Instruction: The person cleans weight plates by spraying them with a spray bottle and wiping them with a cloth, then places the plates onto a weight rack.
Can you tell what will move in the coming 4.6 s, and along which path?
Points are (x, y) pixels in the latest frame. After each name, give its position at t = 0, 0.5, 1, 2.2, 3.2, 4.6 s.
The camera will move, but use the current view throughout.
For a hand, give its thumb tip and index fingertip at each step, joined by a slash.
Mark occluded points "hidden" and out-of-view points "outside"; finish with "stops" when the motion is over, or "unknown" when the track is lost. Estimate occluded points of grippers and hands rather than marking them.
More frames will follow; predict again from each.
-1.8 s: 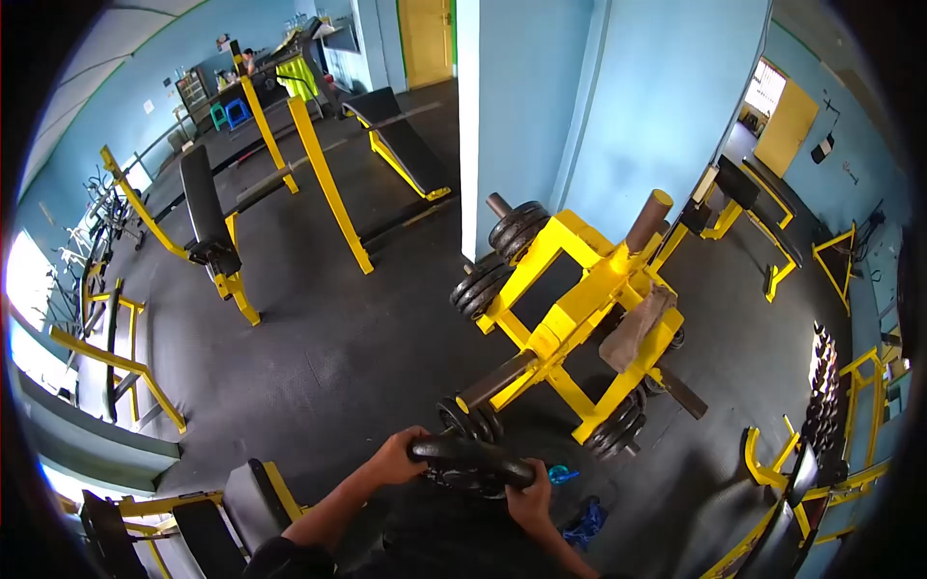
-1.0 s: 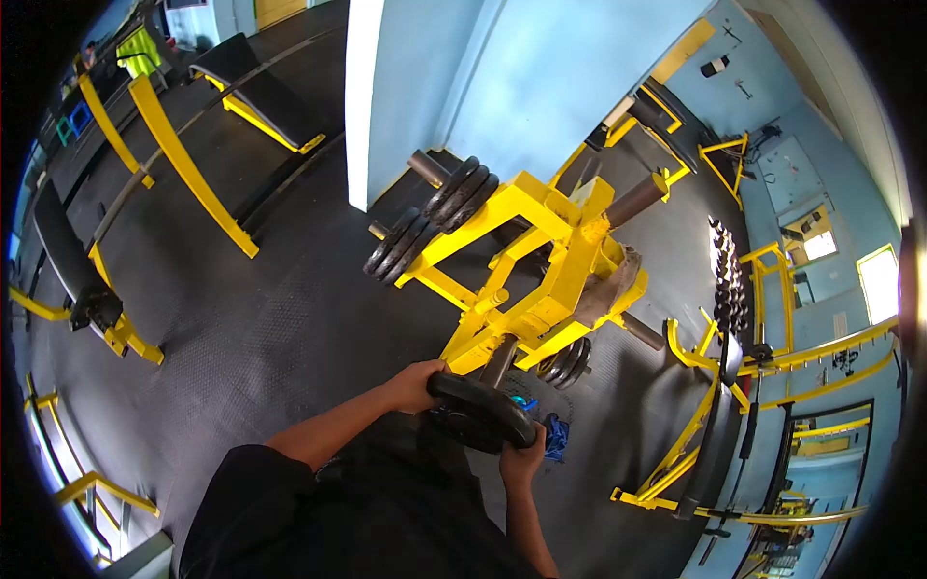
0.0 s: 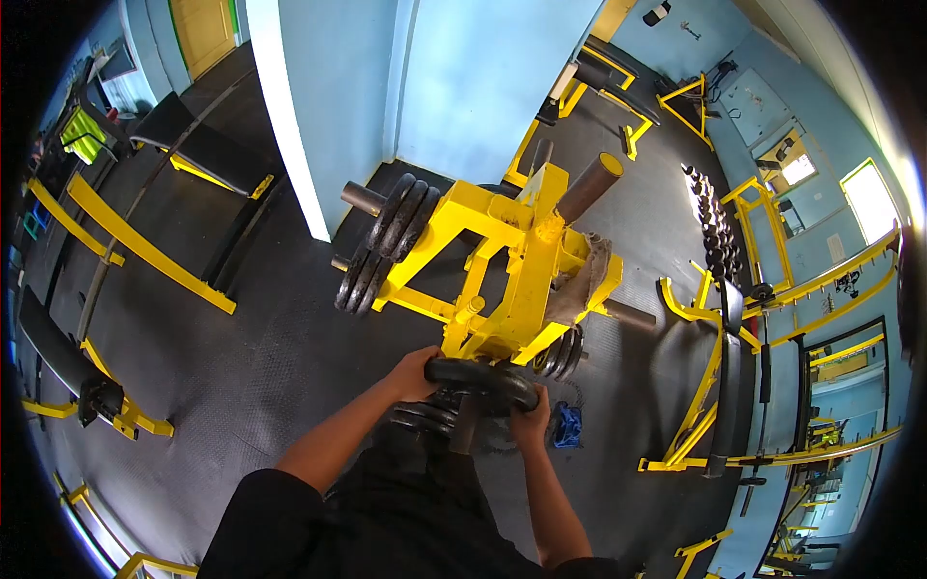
black weight plate: (481, 384) (487, 360) (483, 359) (478, 386) stops
left hand: (438, 385)/(443, 363) (449, 362)/(451, 337) (449, 363)/(443, 328) (577, 439)/(568, 431) (641, 423)/(631, 425) (633, 364)/(625, 372)
right hand: (515, 406)/(528, 389) (521, 382)/(535, 362) (517, 380)/(535, 359) (631, 503)/(634, 497) (700, 319)/(698, 316) (608, 284)/(602, 282)

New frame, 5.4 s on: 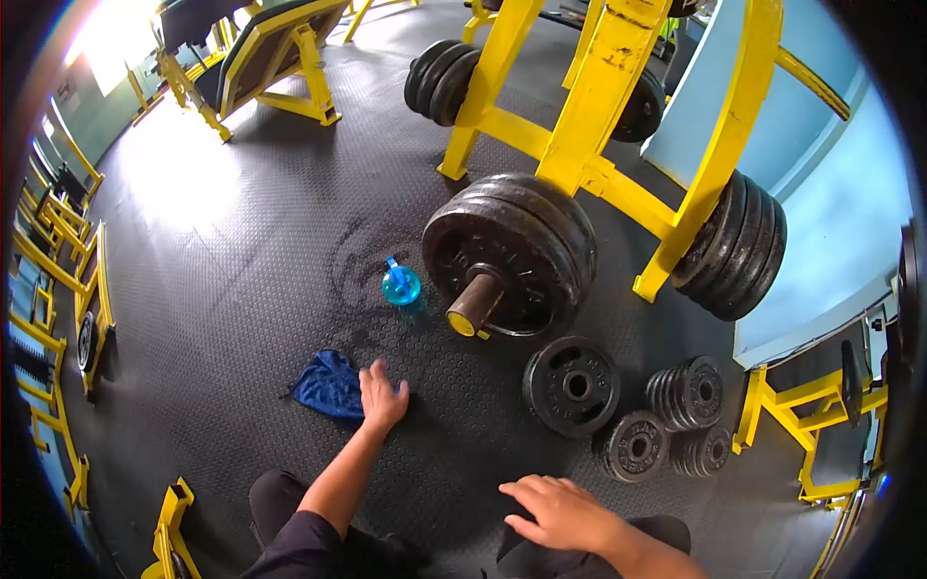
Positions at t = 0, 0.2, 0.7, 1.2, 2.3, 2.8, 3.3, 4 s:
blue spray bottle: (400, 284) (400, 284) (420, 386) (589, 505) (565, 481) (585, 484) (602, 495) (603, 496)
blue and grey cloth: (330, 385) (330, 385) (330, 385) (330, 385) (451, 418) (452, 419) (515, 453) (566, 436)
left hand: (405, 385)/(383, 361) (414, 285)/(388, 254) (410, 385)/(413, 360) (588, 490)/(623, 443) (487, 443)/(491, 425) (490, 441)/(495, 426) (531, 434)/(544, 436) (590, 436)/(596, 423)
right hand: (515, 521)/(511, 488) (532, 536)/(533, 501) (541, 539)/(545, 505) (583, 505)/(601, 486) (570, 458)/(572, 458) (595, 467)/(601, 462) (606, 504)/(618, 500) (585, 442)/(612, 428)

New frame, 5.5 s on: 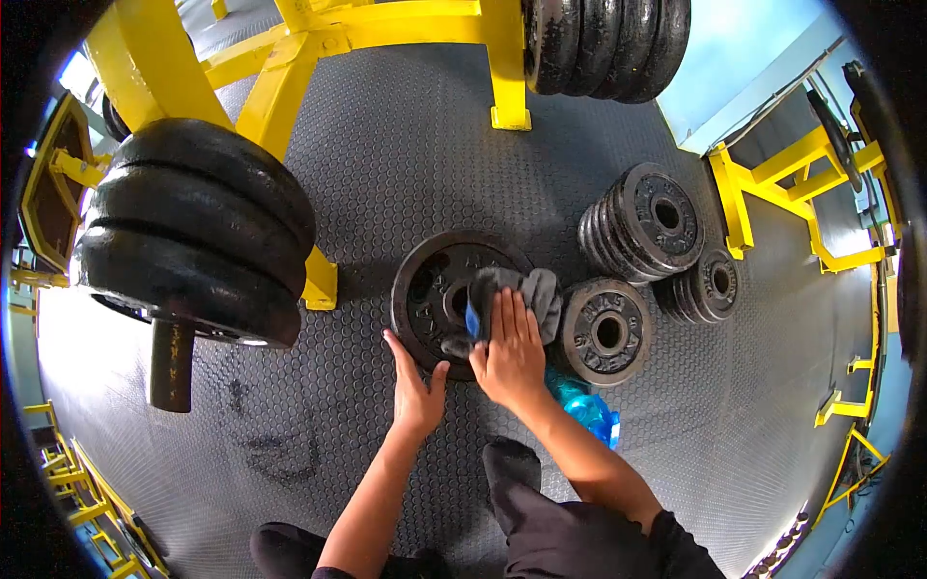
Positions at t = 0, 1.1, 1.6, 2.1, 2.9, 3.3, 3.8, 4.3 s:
black weight plate: (462, 303) (462, 303) (462, 303) (462, 303) (464, 309) (454, 356) (421, 438) (379, 455)
blue and grey cloth: (510, 305) (506, 302) (447, 271) (504, 350) (530, 404) (500, 434) (455, 430) (360, 444)
left hand: (438, 364)/(390, 333) (399, 364)/(390, 334) (380, 353)/(383, 330) (450, 387)/(459, 340) (514, 383)/(504, 356) (479, 443)/(481, 407) (422, 457)/(405, 455) (295, 486)/(361, 439)
right hand: (482, 345)/(503, 299) (478, 341)/(514, 301) (381, 334)/(383, 281) (515, 401)/(508, 366) (530, 417)/(524, 405) (521, 401)/(502, 387) (464, 449)/(455, 418) (372, 516)/(351, 480)

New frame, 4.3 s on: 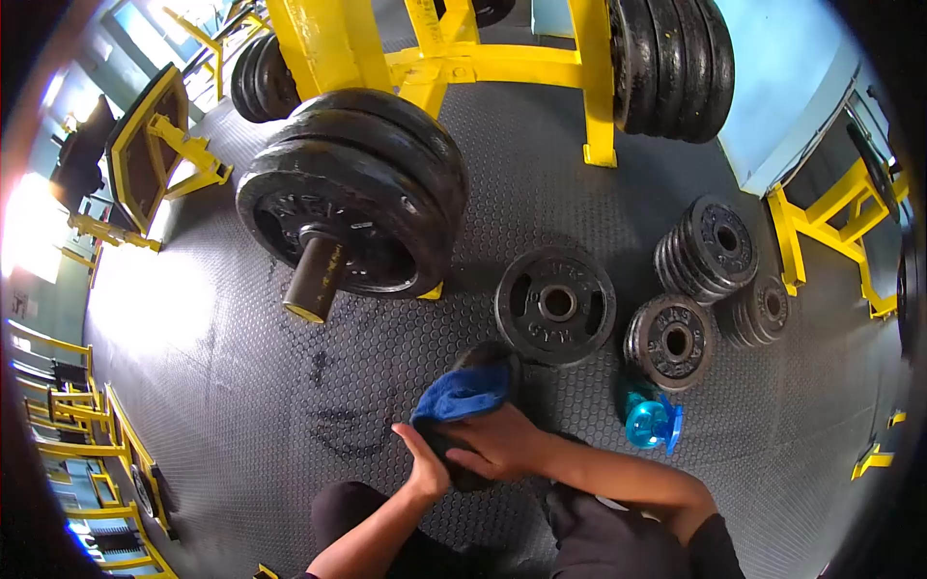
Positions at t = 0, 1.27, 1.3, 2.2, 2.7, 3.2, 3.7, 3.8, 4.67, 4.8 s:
black weight plate: (471, 417) (457, 420) (458, 421) (443, 413) (451, 415) (460, 418) (460, 419) (459, 419) (458, 448) (450, 480)
blue and grey cloth: (463, 394) (445, 404) (446, 410) (426, 413) (440, 413) (509, 434) (537, 395) (541, 329) (513, 312) (513, 312)
left hand: (391, 425)/(457, 401) (359, 417)/(430, 406) (357, 418)/(429, 408) (380, 414)/(404, 405) (379, 408)/(407, 403) (381, 409)/(411, 418) (382, 413)/(413, 424) (382, 414)/(413, 426) (417, 464)/(414, 469) (405, 497)/(405, 502)
right hand: (458, 464)/(445, 430) (427, 463)/(413, 408) (432, 475)/(412, 423) (417, 457)/(402, 416) (444, 439)/(432, 392) (493, 460)/(489, 429) (532, 404)/(533, 373) (545, 348)/(544, 321) (493, 412)/(490, 385) (491, 437)/(480, 407)

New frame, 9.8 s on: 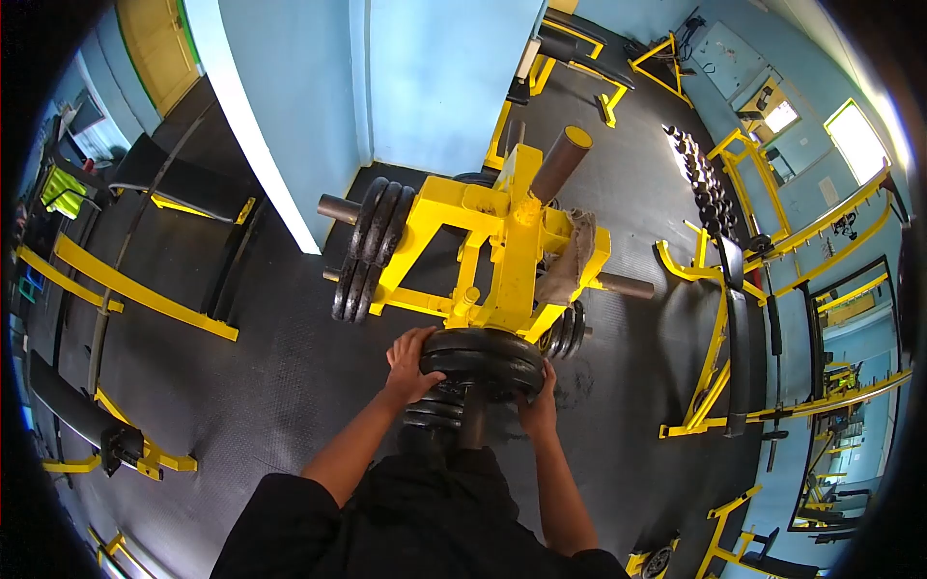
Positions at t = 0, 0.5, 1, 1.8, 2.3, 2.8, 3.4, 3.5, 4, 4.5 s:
black weight plate: (481, 369) (482, 372) (507, 391) stops
left hand: (448, 379)/(424, 327) (444, 386)/(423, 338) (483, 441)/(477, 447) (623, 362)/(613, 371) (652, 269)/(642, 273) (668, 314)/(661, 323) (649, 227)/(643, 234) (653, 225)/(647, 232) (655, 253)/(651, 263) (565, 283)/(555, 290)
right hand: (518, 394)/(547, 360) (517, 408)/(546, 374) (597, 519)/(598, 516) (680, 423)/(677, 425) (704, 337)/(703, 338) (693, 247)/(693, 246) (665, 189)/(657, 186) (658, 184)/(651, 182) (619, 200)/(606, 197) (586, 265)/(574, 258)

